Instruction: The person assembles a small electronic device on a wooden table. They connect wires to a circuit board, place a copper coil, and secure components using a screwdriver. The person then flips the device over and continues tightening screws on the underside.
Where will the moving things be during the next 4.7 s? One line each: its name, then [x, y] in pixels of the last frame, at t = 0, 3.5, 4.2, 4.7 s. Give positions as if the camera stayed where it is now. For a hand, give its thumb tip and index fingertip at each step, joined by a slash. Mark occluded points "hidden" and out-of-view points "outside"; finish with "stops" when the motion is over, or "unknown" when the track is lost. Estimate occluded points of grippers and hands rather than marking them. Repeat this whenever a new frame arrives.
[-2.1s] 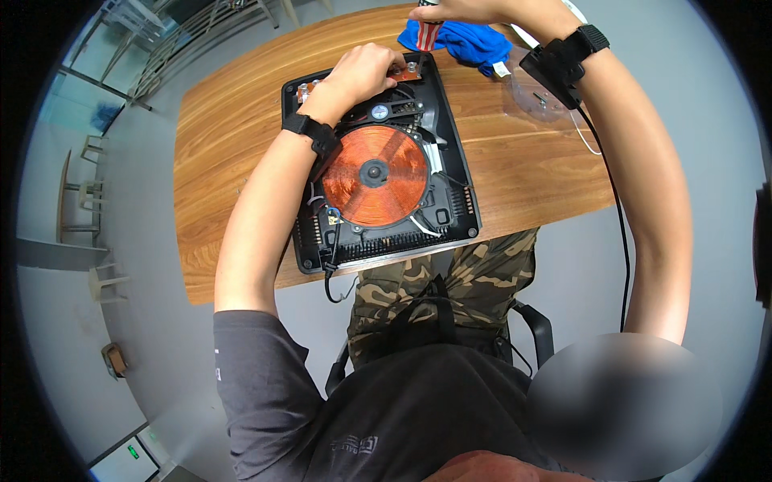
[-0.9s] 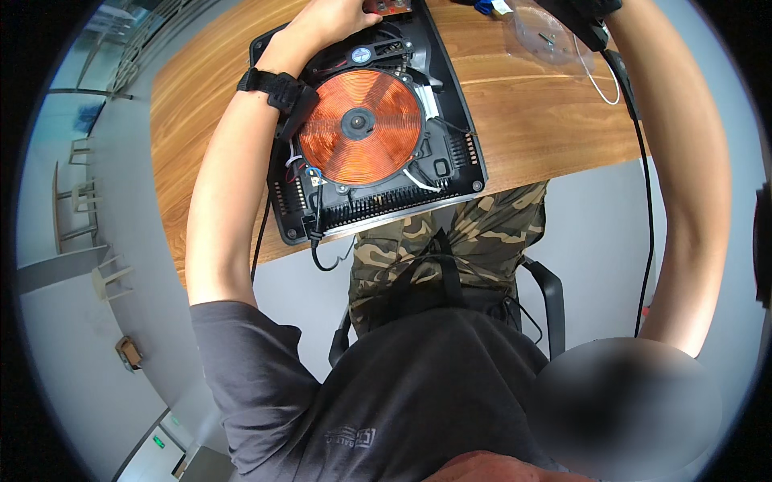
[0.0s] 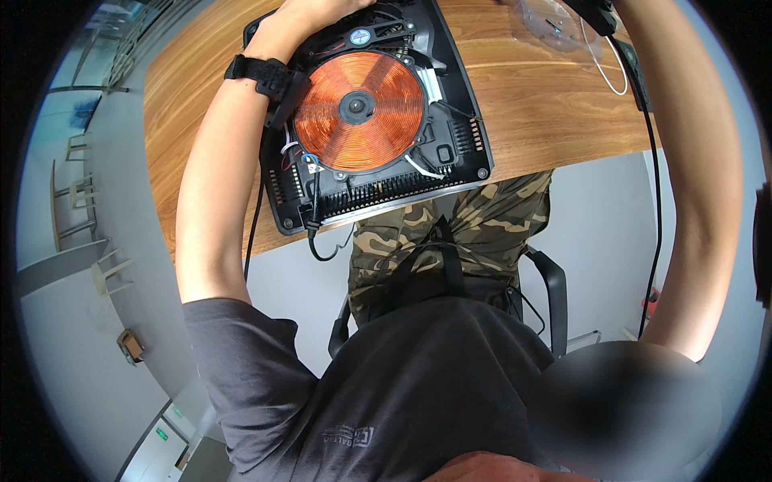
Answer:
left hand: outside [368, 1]/outside [367, 9]/outside [257, 36]/[268, 16]

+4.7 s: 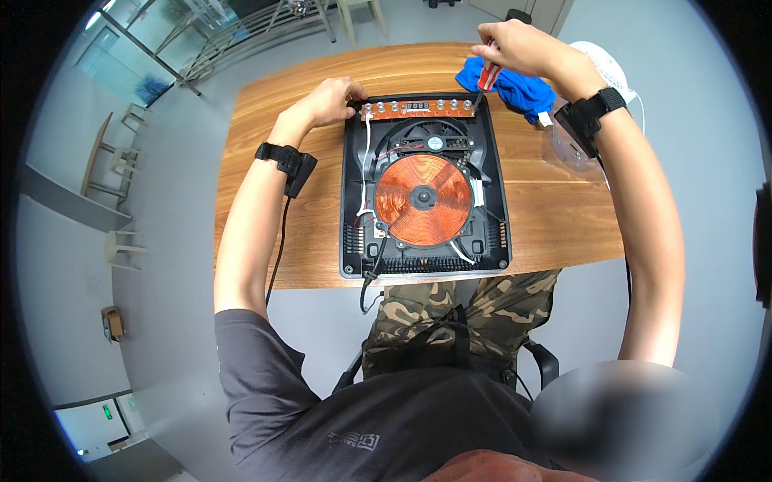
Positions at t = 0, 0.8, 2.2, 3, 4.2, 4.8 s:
left hand: [353, 110]/[365, 95] [360, 125]/[363, 107] stops
right hand: [473, 47]/[493, 46] [485, 58]/[488, 45] [472, 55]/[481, 45] [465, 52]/[486, 54] [466, 51]/[471, 39] [477, 64]/[481, 44]

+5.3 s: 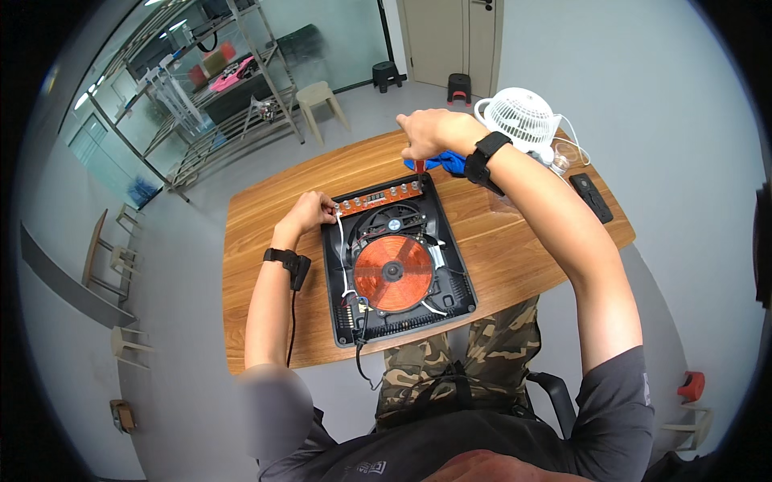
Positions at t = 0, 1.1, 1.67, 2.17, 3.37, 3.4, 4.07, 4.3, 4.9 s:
red and white screwdriver: [420, 163] [418, 164] [418, 162] [420, 163] [392, 161] [387, 163] [371, 180] [386, 171] [405, 170]
left hand: [333, 221]/[333, 208] [331, 221]/[331, 211] [334, 221]/[333, 210] [333, 221]/[332, 209] [306, 222]/[308, 209] [298, 226]/[300, 214] [289, 252]/[286, 247] [313, 221]/[313, 216] [313, 210]/[315, 211]
right hand: [408, 150]/[412, 129] [408, 148]/[410, 134] [404, 153]/[416, 142] [414, 156]/[429, 152] [389, 148]/[403, 133] [383, 150]/[398, 134] [363, 169]/[377, 150] [379, 161]/[394, 143] [399, 161]/[414, 142]

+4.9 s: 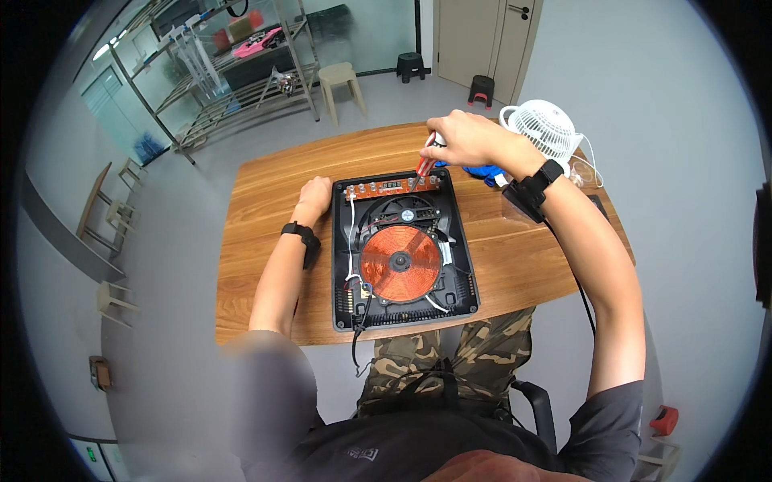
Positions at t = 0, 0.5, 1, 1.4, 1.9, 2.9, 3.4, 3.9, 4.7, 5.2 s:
red and white screwdriver: [427, 163] [431, 148] [468, 145] [454, 146] [447, 149] [445, 127] [445, 130] [444, 132] [461, 138] [455, 146]
small screw: hidden hidden hidden [424, 171] [417, 172] [396, 153] [399, 157] [407, 157] hidden hidden
left hand: [322, 188]/[324, 190] [369, 173]/[367, 172] [418, 169]/[419, 170] [414, 167]/[418, 171] [412, 167]/[417, 169] [390, 150]/[399, 151] [392, 152]/[400, 156] [393, 152]/[404, 154] [406, 191]/[407, 179] [404, 191]/[404, 179]
right hand: [423, 153]/[439, 136] [430, 137]/[445, 118] [469, 136]/[484, 123] [453, 135]/[470, 123] [445, 137]/[462, 122] [452, 110]/[467, 114] [449, 110]/[467, 111] [450, 114]/[467, 118] [458, 124]/[478, 118] [451, 134]/[468, 126]

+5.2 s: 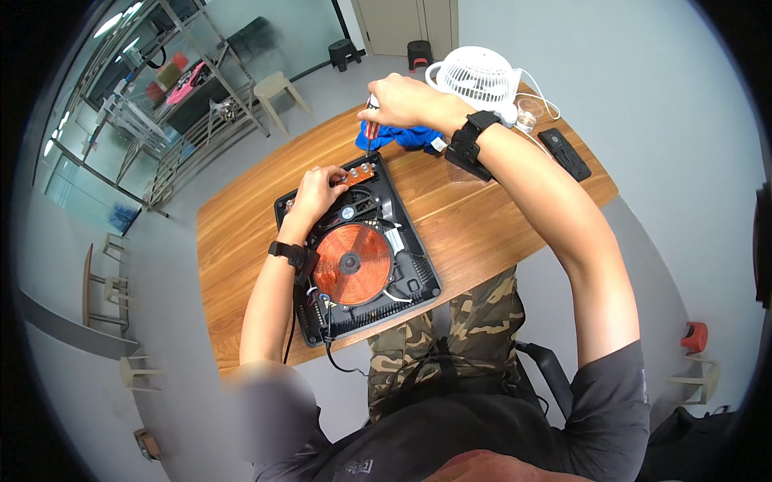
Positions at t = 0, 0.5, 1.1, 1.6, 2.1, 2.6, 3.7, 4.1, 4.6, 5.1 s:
red and white screwdriver: [372, 128] [367, 133] [367, 136] [365, 137] [362, 133] [353, 134] [345, 135] [355, 129] [348, 135] [358, 131]
right hand: [361, 118]/[381, 103] [358, 124]/[377, 110] [357, 126]/[374, 110] [351, 129]/[372, 111] [356, 118]/[371, 121] [327, 119]/[342, 112] [326, 122]/[323, 117] [342, 116]/[344, 113] [335, 121]/[337, 123] [340, 121]/[342, 122]

